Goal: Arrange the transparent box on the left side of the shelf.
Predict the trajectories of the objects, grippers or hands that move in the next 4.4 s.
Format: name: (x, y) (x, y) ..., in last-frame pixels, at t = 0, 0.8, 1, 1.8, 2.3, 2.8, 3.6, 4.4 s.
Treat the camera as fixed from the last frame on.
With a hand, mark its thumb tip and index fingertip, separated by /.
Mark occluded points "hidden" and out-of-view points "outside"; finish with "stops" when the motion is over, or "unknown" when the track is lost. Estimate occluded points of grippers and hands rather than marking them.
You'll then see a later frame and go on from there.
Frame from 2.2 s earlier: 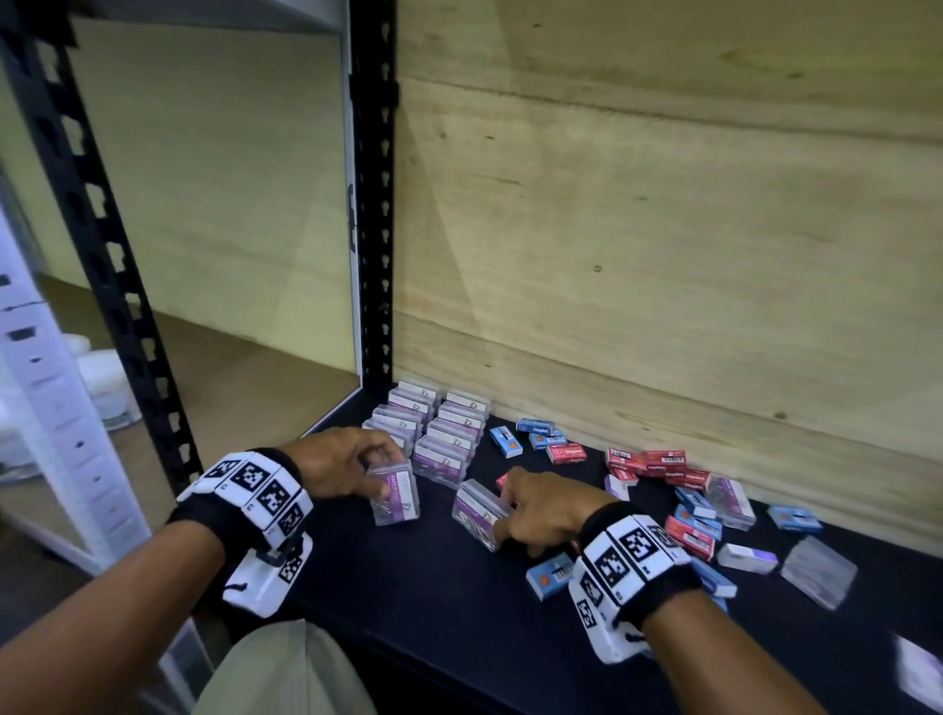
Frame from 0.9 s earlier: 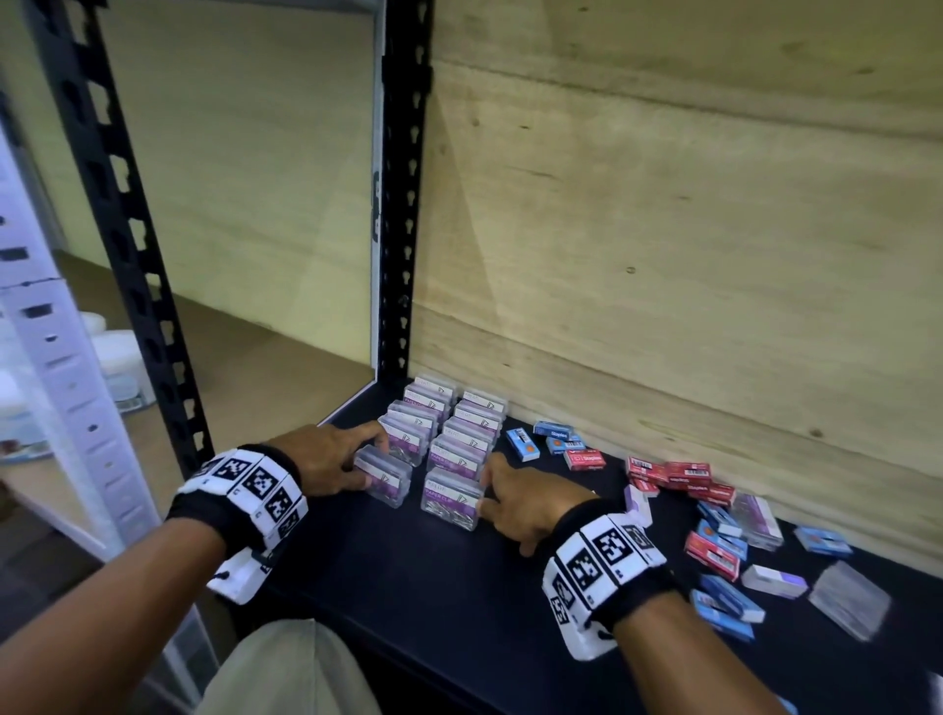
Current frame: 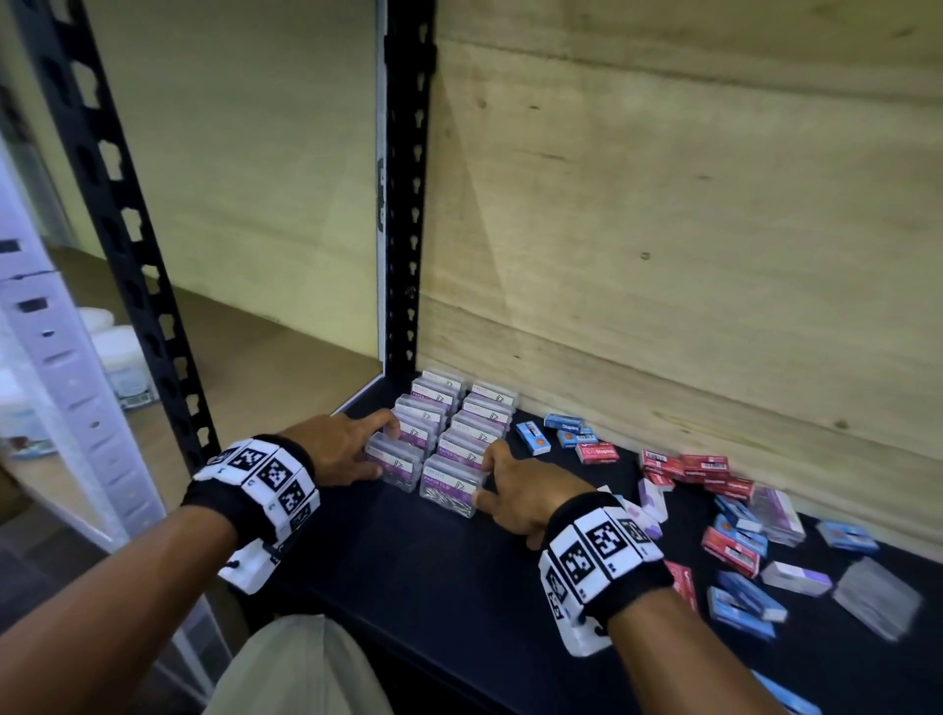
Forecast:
transparent box with purple label: (776, 516) (776, 516) (776, 516) (776, 516) (776, 516) (776, 516) (774, 520) (830, 551)
transparent box with purple label: (877, 599) (877, 599) (877, 597) (876, 593) (919, 605) outside outside outside
left hand: (387, 468)/(393, 437) (478, 437)/(481, 412) (576, 456)/(576, 427) (813, 596)/(793, 561) (822, 598)/(812, 581) (840, 603)/(830, 601) (787, 526)/(810, 515) (841, 585)/(868, 532)
right hand: (479, 495)/(488, 467) (630, 509)/(634, 510) (742, 525)/(743, 514) (891, 645)/(880, 575) (935, 634)/(926, 592) outside outside outside

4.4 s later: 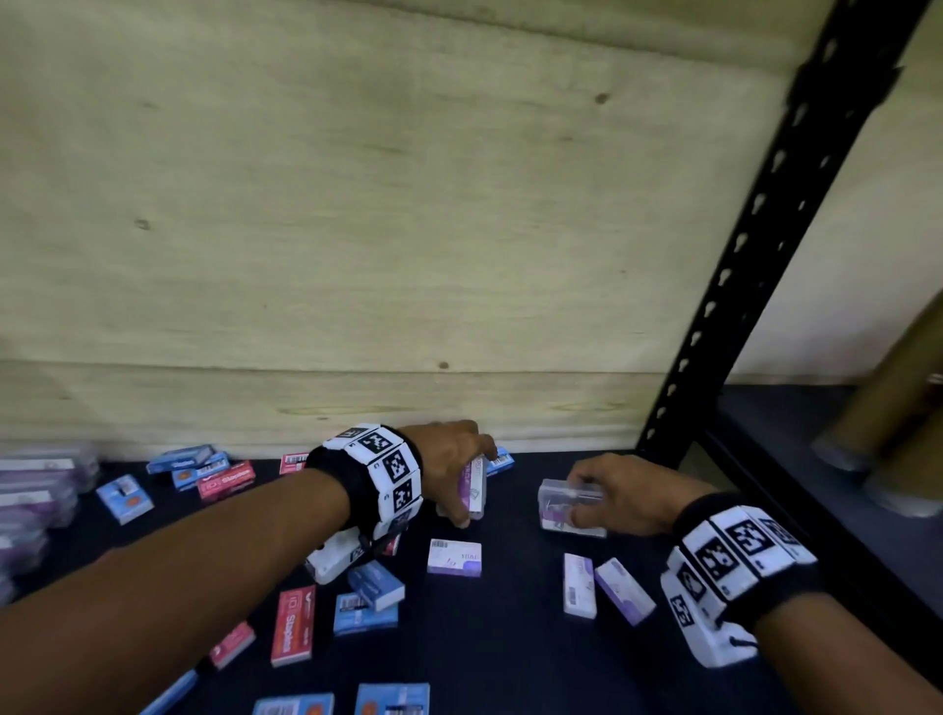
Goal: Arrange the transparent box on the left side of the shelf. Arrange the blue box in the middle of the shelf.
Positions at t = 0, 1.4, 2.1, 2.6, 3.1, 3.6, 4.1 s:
transparent box with purple label: (473, 485) outside outside outside outside stops
transparent box with purple label: (570, 507) outside outside outside outside stops
left hand: (467, 522)/(493, 455) outside outside outside outside (55, 517)/(48, 493) (60, 508)/(63, 477)
right hand: (565, 517)/(566, 500) outside outside outside (14, 592)/(51, 563) (194, 478)/(183, 451) (177, 474)/(148, 460)

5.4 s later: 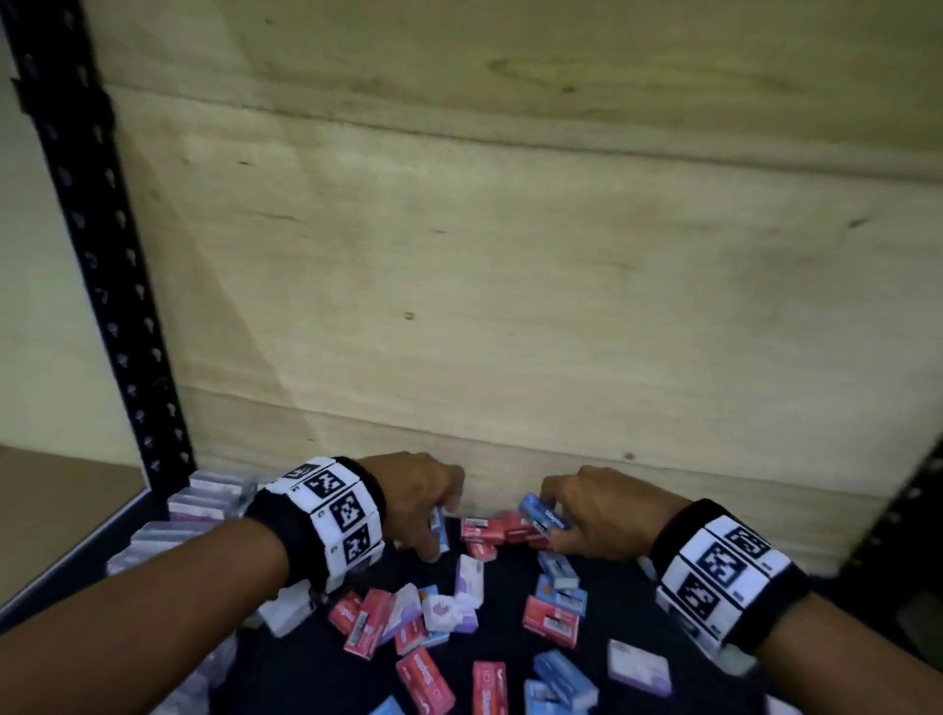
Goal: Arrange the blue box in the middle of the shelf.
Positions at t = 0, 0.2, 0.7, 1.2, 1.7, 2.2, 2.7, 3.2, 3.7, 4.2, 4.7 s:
small blue staples box: (439, 529) (550, 563) (732, 627) (719, 617) hidden hidden hidden hidden hidden (664, 565) (664, 565)
small blue staples box: (541, 513) (663, 554) (812, 638) (783, 639) hidden hidden hidden hidden hidden (726, 628) (726, 628)
small blue staples box: (392, 518) (392, 518) (392, 518) (392, 518) (392, 518) (392, 518) (403, 512) (454, 529) (547, 574) (726, 599) hidden
left hand: (437, 557)/(450, 506) (556, 596)/(573, 543) (755, 654)/(735, 595) (723, 615)/(679, 573) (460, 562)/(431, 543) (379, 518)/(377, 494) (373, 543)/(391, 496) (433, 529)/(432, 519) (516, 571)/(523, 564) (484, 694)/(514, 650) (484, 712)/(509, 643)
right hand: (548, 539)/(548, 510) (676, 571)/(671, 555) (841, 634)/(815, 640) (803, 639)/(784, 633) (604, 563)/(592, 548) (501, 547)/(496, 536) (483, 551)/(484, 545) (502, 547)/(489, 511) (575, 578)/(563, 568) (756, 630)/(766, 649) (704, 585)/(733, 603)

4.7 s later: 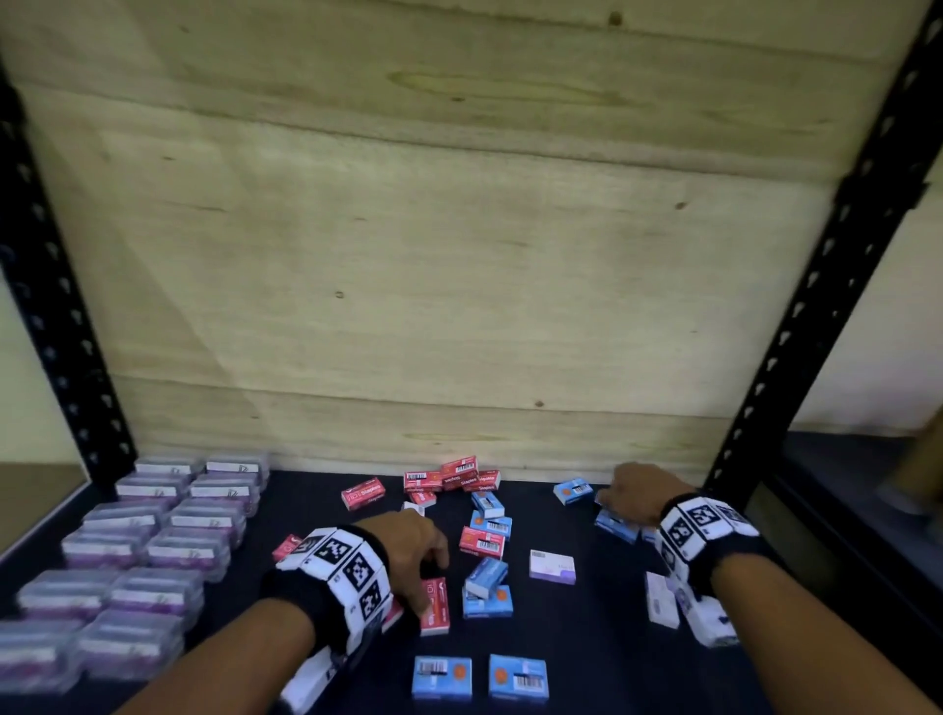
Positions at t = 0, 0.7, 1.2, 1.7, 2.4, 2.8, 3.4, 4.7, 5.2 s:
small blue staples box: (488, 504) (514, 503) hidden hidden (571, 513) stops
small blue staples box: (491, 525) (491, 525) (491, 525) (514, 510) (631, 495) (623, 493) (631, 497) stops
pair of small blue staples boxes: (486, 588) (486, 588) (486, 588) (486, 588) (486, 588) (486, 588) (487, 587) (556, 550) (575, 535)
small blue staples box: (341, 640) (341, 640) (341, 640) (341, 640) (341, 640) (341, 640) (341, 640) (477, 524) (514, 514)
left hand: (427, 610)/(447, 562) (426, 608)/(443, 560) (427, 607)/(442, 560) (426, 608)/(440, 561) (428, 605)/(441, 561) (429, 604)/(443, 560) (363, 584)/(383, 563) (470, 544)/(468, 519) (504, 516)/(507, 500)
right hand: (600, 498)/(622, 509) (518, 512)/(543, 501) (536, 515)/(519, 488) (530, 522)/(515, 498) (635, 511)/(649, 504) (621, 507)/(622, 492) (503, 588)/(466, 568) (563, 570)/(559, 543) (583, 551)/(582, 535)

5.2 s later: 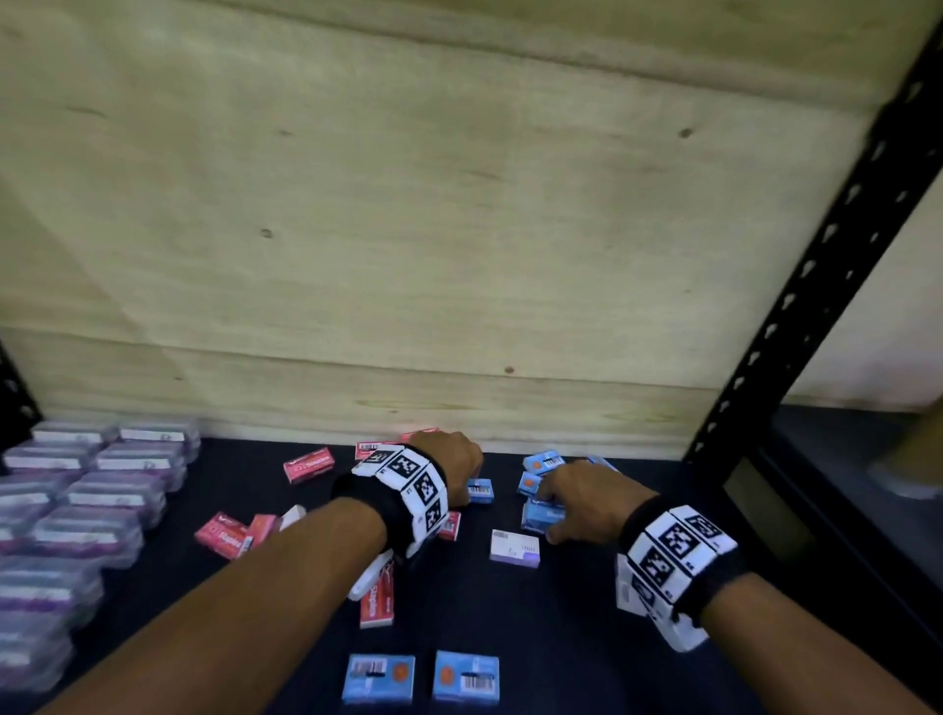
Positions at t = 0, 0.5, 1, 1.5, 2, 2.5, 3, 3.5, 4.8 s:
small white and purple box: hidden hidden (288, 532) (283, 526) (270, 550) (406, 593) (699, 714) outside outside
small white and purple box: hidden hidden (331, 527) (331, 524) (343, 554) (538, 590) (745, 676) (753, 680) (753, 680)
small white and purple box: (367, 499) (367, 499) (367, 499) (367, 499) (367, 499) (367, 499) (367, 499) (367, 499) (438, 512)
left hand: (465, 492)/(471, 474) (412, 497)/(412, 466) (276, 511)/(280, 483) (289, 550)/(286, 513) (285, 559)/(296, 520) (428, 589)/(425, 555) (669, 698)/(647, 655) (613, 640)/(589, 596) (321, 562)/(321, 540)
right hand: (550, 532)/(549, 513) (507, 474)/(509, 447) (471, 465)/(470, 445) (343, 544)/(329, 504) (358, 563)/(324, 540) (549, 612)/(534, 582) (765, 714)/(748, 677) (669, 634)/(653, 582) (451, 552)/(431, 501)

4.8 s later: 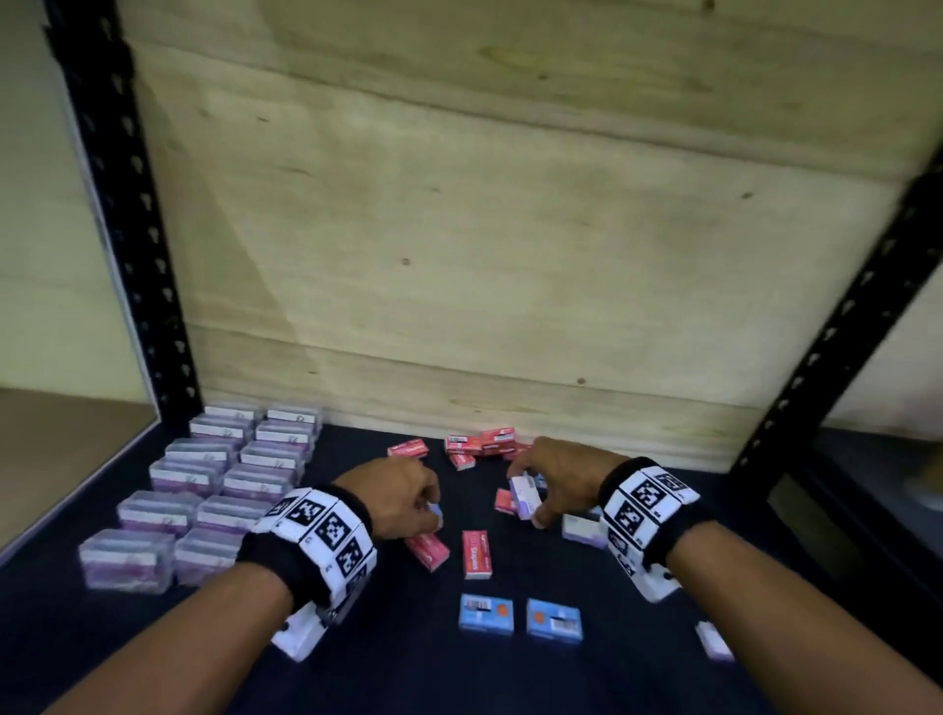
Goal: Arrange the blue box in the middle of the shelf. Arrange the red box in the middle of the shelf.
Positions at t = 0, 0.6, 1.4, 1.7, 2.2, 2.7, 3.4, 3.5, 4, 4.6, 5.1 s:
small white and purple box: (525, 494) (768, 615) (771, 613) (772, 612) (772, 612) (772, 612) hidden hidden hidden hidden hidden
small blue staples box: (435, 515) (435, 515) (435, 515) (435, 515) (435, 515) (447, 492) (667, 503) (668, 503) hidden hidden hidden
small red staples box: (463, 444) (463, 444) (463, 444) (463, 444) (463, 444) (463, 444) (463, 444) (463, 444) (463, 444) (444, 445) (453, 456)
left hand: (442, 520)/(436, 506) (600, 592)/(589, 568) (421, 486)/(415, 470) (412, 517)/(408, 470) (402, 531)/(380, 501) (403, 525)/(387, 490) (436, 515)/(404, 489) (438, 514)/(401, 492) (412, 461)/(397, 444) (403, 463)/(393, 442) (396, 452)/(399, 434)
right hand: (539, 525)/(519, 484) (755, 624)/(773, 586) (559, 527)/(561, 507) (470, 514)/(462, 474) (444, 517)/(425, 482) (456, 514)/(451, 480) (650, 515)/(697, 511) (648, 514)/(695, 515) (521, 463)/(521, 442) (455, 451)/(465, 441) (464, 458)/(489, 460)

